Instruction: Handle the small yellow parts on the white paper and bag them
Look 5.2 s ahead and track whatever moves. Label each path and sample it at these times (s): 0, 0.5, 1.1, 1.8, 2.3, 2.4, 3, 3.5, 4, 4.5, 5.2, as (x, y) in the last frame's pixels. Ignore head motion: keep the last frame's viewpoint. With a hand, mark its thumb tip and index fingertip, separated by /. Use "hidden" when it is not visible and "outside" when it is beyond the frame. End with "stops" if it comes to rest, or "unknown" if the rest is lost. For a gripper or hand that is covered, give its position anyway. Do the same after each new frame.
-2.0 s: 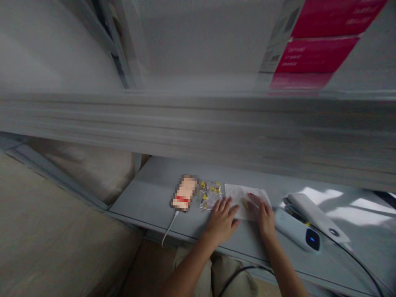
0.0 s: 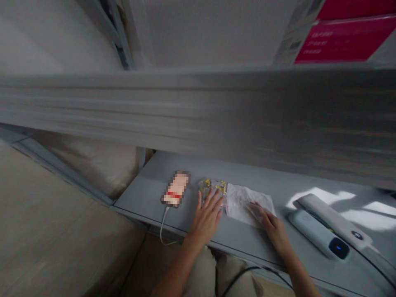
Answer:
white paper sheet: (249, 205) (240, 209) (247, 219) stops
pile of small bags with yellow parts: (213, 191) (205, 178) stops
small clear zip bag: (254, 212) (243, 212) (242, 211) (241, 205) (239, 210) (239, 210) (239, 209) (241, 206) (235, 198) (233, 201) (239, 206)
small yellow parts: hidden hidden hidden hidden hidden hidden hidden hidden (224, 194) (236, 210) (236, 210)
left hand: (217, 212)/(221, 198) (212, 191)/(217, 182) (246, 215)/(241, 213) (234, 199)/(235, 200) (236, 210)/(235, 213) (235, 210)/(235, 212) (235, 212)/(236, 216) (229, 198)/(227, 189) (229, 194)/(228, 187) (229, 202)/(230, 188) (230, 204)/(229, 206)
right hand: (258, 212)/(251, 206) (249, 216)/(240, 210) (247, 216)/(236, 208) (243, 198)/(238, 192) (239, 207)/(235, 204) (239, 209)/(234, 205) (242, 209)/(236, 199) (247, 205)/(239, 196) (246, 201)/(239, 198) (241, 208)/(239, 206) (245, 206)/(242, 206)

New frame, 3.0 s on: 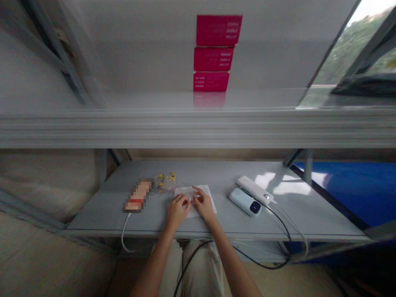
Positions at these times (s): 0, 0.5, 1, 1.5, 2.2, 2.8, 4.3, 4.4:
small clear zip bag: (190, 197) (191, 194) (186, 189) (188, 193) (192, 196) (193, 195) hidden (203, 178)
small yellow parts: hidden hidden (179, 188) (190, 199) stops
left hand: (189, 201)/(190, 204) (184, 191)/(184, 185) (183, 187)/(183, 183) (185, 194)/(186, 183) (187, 196)/(186, 198) (191, 199)/(191, 200) (165, 187)/(170, 189) unknown
right hand: (195, 197)/(191, 191) (196, 192)/(192, 187) (196, 190)/(193, 190) (197, 198)/(195, 197) (199, 195)/(197, 196) (195, 198)/(195, 199) unknown

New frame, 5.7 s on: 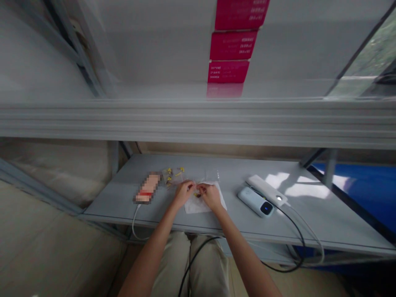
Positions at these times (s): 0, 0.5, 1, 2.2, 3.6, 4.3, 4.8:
small clear zip bag: (196, 189) (197, 185) (197, 184) (199, 189) (212, 174) stops
left hand: (194, 186)/(195, 190) (197, 185)/(196, 182) (192, 183)/(191, 175) (194, 190)/(194, 191) (183, 184)/(185, 179) unknown
right hand: (201, 187)/(197, 187) (203, 183)/(197, 183) (208, 183)/(202, 180) (206, 189)/(205, 189) (212, 173)/(211, 182) (217, 175)/(220, 179) (192, 180)/(189, 178)

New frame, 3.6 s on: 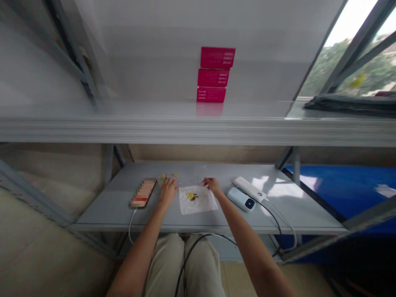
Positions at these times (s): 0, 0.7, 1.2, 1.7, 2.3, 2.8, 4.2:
small clear zip bag: hidden hidden (176, 184) (184, 191) (186, 192) (187, 189) (192, 184)
right hand: (203, 177)/(202, 185) (207, 178)/(210, 182) (185, 183)/(183, 182) (184, 187)/(184, 186) (188, 189)/(185, 189) (189, 188)/(187, 184) (197, 192)/(196, 192)

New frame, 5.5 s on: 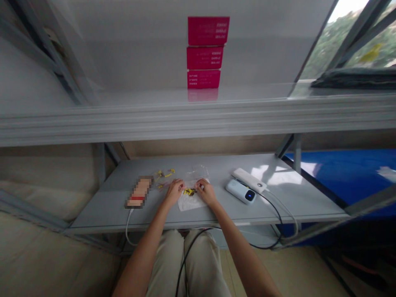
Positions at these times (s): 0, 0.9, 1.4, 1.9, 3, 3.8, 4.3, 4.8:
small clear zip bag: (190, 184) (193, 184) (200, 173) (200, 171) stops
small clear zip bag: hidden hidden hidden (168, 178) (181, 184) (185, 185) (184, 184) (188, 183)
left hand: (184, 188)/(185, 189) (190, 189)/(191, 190) (178, 184)/(179, 177) (169, 186)/(171, 187) (183, 186)/(183, 187) (182, 184)/(183, 188) (178, 183)/(179, 184) unknown
right hand: (196, 186)/(195, 186) (193, 189)/(193, 191) (204, 174)/(201, 178) (203, 173)/(203, 176) (180, 182)/(183, 188) (184, 185)/(184, 187) (189, 186)/(188, 188) (194, 181)/(188, 174)

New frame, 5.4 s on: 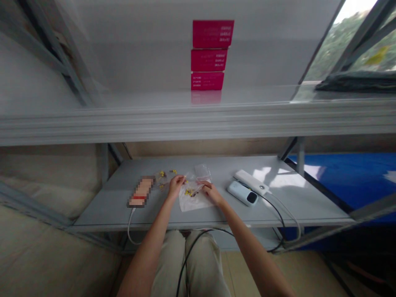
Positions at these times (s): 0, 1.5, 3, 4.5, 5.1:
left hand: (186, 177)/(185, 179) (187, 192)/(189, 192) (194, 191)/(193, 193) stops
right hand: (203, 188)/(197, 184) (199, 191)/(197, 190) stops

